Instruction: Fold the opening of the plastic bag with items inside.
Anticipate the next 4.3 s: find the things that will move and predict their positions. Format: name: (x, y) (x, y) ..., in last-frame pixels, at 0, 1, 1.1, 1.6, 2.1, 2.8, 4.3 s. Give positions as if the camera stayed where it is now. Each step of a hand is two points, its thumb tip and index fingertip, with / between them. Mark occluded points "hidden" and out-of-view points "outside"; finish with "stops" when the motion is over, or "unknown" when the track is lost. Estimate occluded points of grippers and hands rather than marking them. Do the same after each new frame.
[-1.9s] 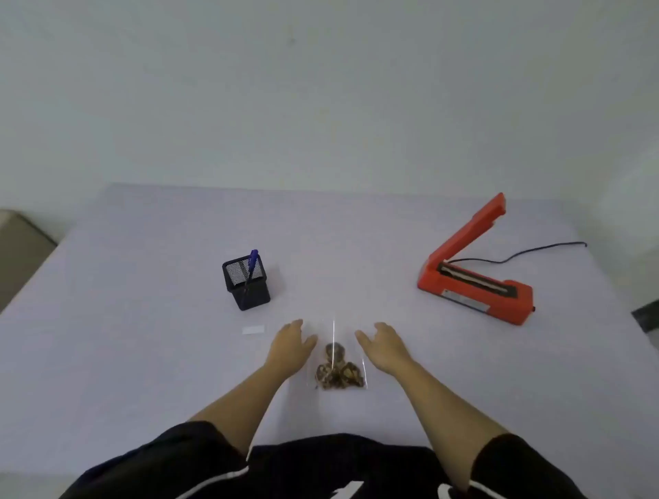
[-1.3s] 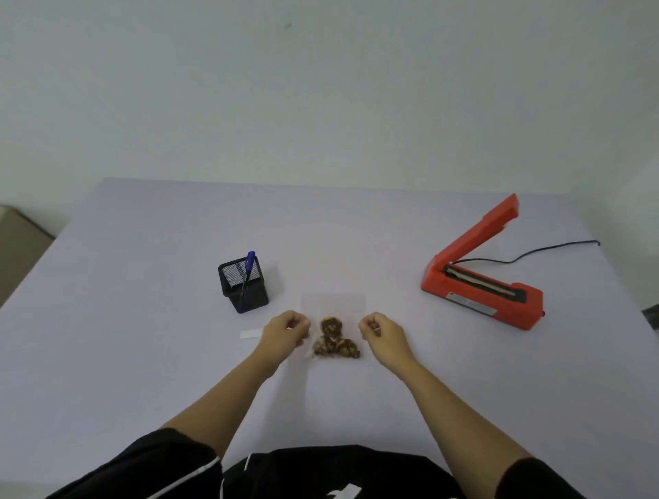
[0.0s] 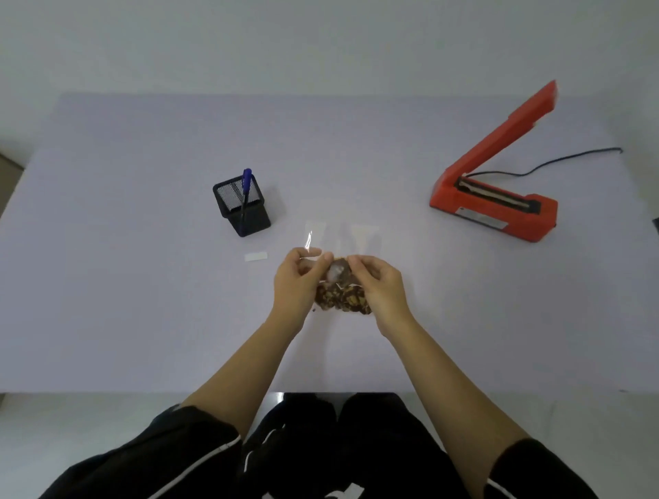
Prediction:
clear plastic bag of dried brown items: (342, 276) (342, 288) (341, 291) (340, 307) stops
left hand: (328, 255)/(323, 259) (327, 266)/(321, 278) (327, 266)/(323, 278) (322, 282)/(318, 297) (327, 280)/(312, 281) (330, 280)/(321, 284) (334, 280)/(332, 282)
right hand: (351, 259)/(345, 261) (362, 262)/(353, 274) (362, 264)/(353, 278) (354, 279)/(354, 300) (353, 278)/(363, 281) (344, 280)/(353, 279) (348, 279)/(347, 280)

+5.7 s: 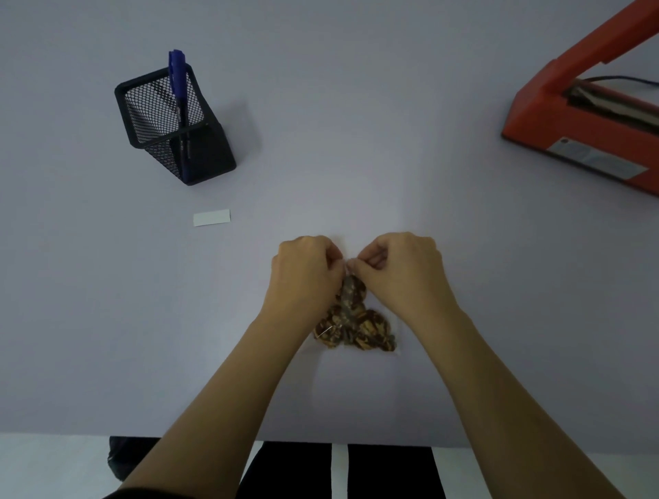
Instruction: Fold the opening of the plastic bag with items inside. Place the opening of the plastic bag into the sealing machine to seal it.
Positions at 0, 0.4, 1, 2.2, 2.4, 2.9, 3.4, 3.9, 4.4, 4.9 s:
clear plastic bag of dried brown items: (351, 299) (348, 301) (348, 301) (349, 302) (349, 303) (352, 301) (375, 309) (536, 221) (617, 189) (642, 170)
left hand: (337, 253)/(339, 255) (328, 252)/(329, 255) (328, 268)/(323, 245) (325, 260)/(319, 264) (320, 253)/(309, 247) (323, 256)/(305, 253) (353, 254)/(353, 256) (523, 168)/(517, 187) (586, 150)/(581, 166) (612, 128)/(599, 151)
right hand: (349, 258)/(357, 258) (361, 260)/(365, 259) (378, 267)/(361, 239) (382, 257)/(386, 254) (385, 256)/(387, 249) (388, 257)/(390, 250) (427, 278)/(425, 278) (614, 211)/(603, 209) outside outside

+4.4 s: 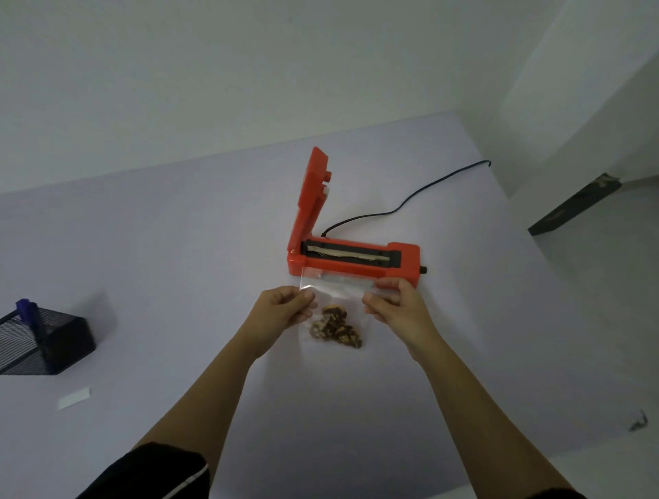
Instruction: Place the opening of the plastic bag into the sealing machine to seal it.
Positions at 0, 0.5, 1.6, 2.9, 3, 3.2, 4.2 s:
clear plastic bag of dried brown items: (336, 312) (349, 295) (342, 289) stops
left hand: (310, 293)/(317, 299) (324, 275)/(327, 286) (317, 264)/(320, 272) (321, 260)/(319, 276) (320, 260)/(319, 276) (316, 260)/(319, 277) (334, 283)/(331, 294)
right hand: (366, 294)/(375, 285) (383, 272)/(406, 278) (406, 157)/(407, 160) (391, 244)/(383, 226) (390, 243)/(381, 225) (386, 246)/(384, 222) (384, 247)/(386, 222)

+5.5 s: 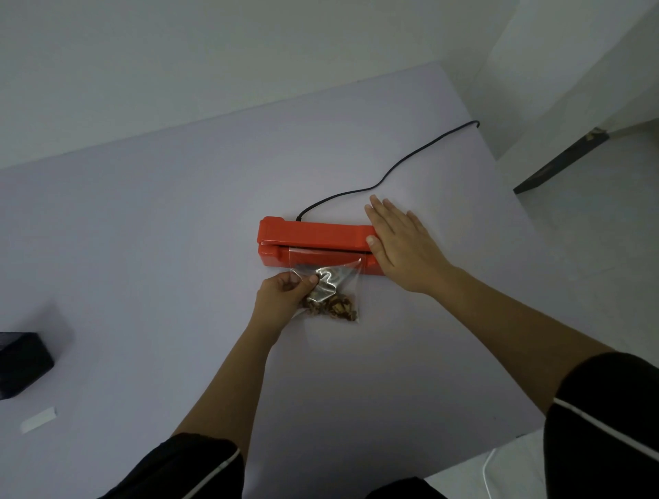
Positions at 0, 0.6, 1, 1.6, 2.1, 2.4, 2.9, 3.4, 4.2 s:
clear plastic bag of dried brown items: (327, 287) (329, 283) (326, 280) (323, 278) (323, 278) (324, 275) (326, 274) (329, 275) (333, 273)
left hand: (315, 278)/(313, 288) (316, 275)/(314, 285) (316, 274)/(312, 287) (307, 263)/(306, 264) (294, 249)/(287, 248) (289, 246)/(290, 251) (303, 255)/(296, 249) (309, 259)/(299, 249) (309, 257)/(301, 244)
right hand: (370, 236)/(371, 204) (370, 234)/(371, 201) (342, 222)/(347, 157) (392, 248)/(384, 195) (358, 271)/(383, 209) (358, 270)/(385, 208) stops

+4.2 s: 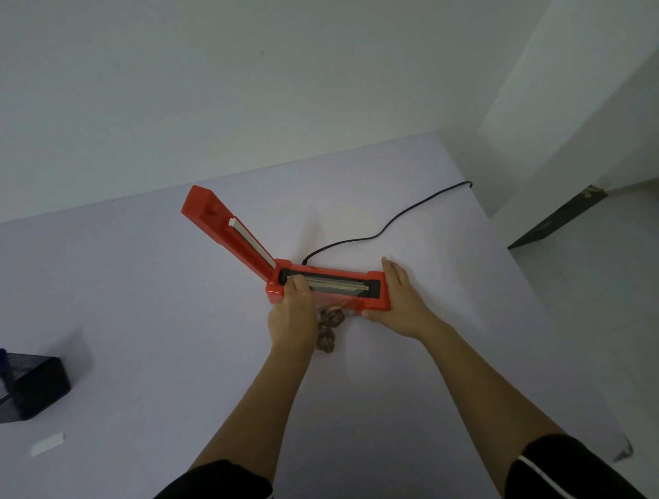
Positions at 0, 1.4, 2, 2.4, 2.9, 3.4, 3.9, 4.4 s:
left hand: (310, 299)/(302, 287) (296, 290)/(288, 287) (295, 287)/(285, 274) (290, 285)/(290, 280) (293, 284)/(293, 283) (299, 284)/(299, 287) (300, 286)/(295, 289) (369, 335)/(342, 308)

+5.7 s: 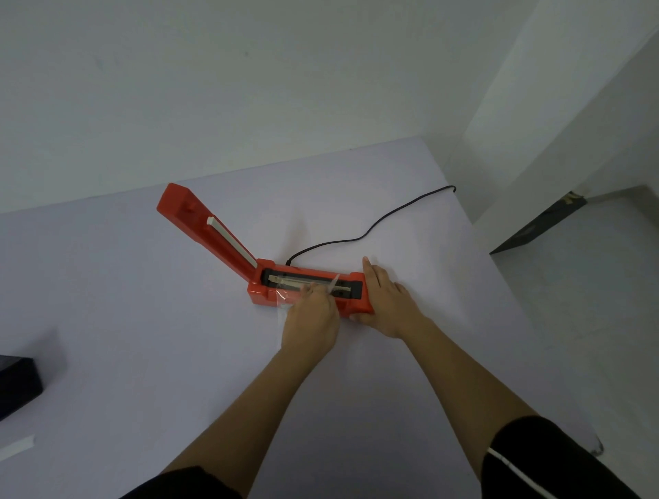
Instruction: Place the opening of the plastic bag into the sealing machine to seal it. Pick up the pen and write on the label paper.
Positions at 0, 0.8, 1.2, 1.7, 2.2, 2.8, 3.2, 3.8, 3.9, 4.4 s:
clear plastic bag of dried brown items: (301, 312) (250, 314) (219, 338) (242, 370) (262, 396) (155, 427) (124, 456) (141, 462) (143, 459) (115, 474)
left hand: (324, 297)/(324, 289) (243, 284)/(267, 277) (209, 313)/(234, 287) (268, 372)/(277, 343) (247, 377)/(239, 359) (133, 398)/(147, 411) (126, 430)/(132, 420) (140, 413)/(135, 429) (140, 414)/(133, 419) outside
right hand: (348, 315)/(366, 256) (349, 314)/(366, 257) (349, 311)/(367, 250) (288, 335)/(281, 345) (290, 356)/(280, 362) (175, 396)/(170, 400) (167, 417)/(158, 416) (180, 417)/(196, 406) (179, 416)/(204, 397) (83, 342)/(104, 331)

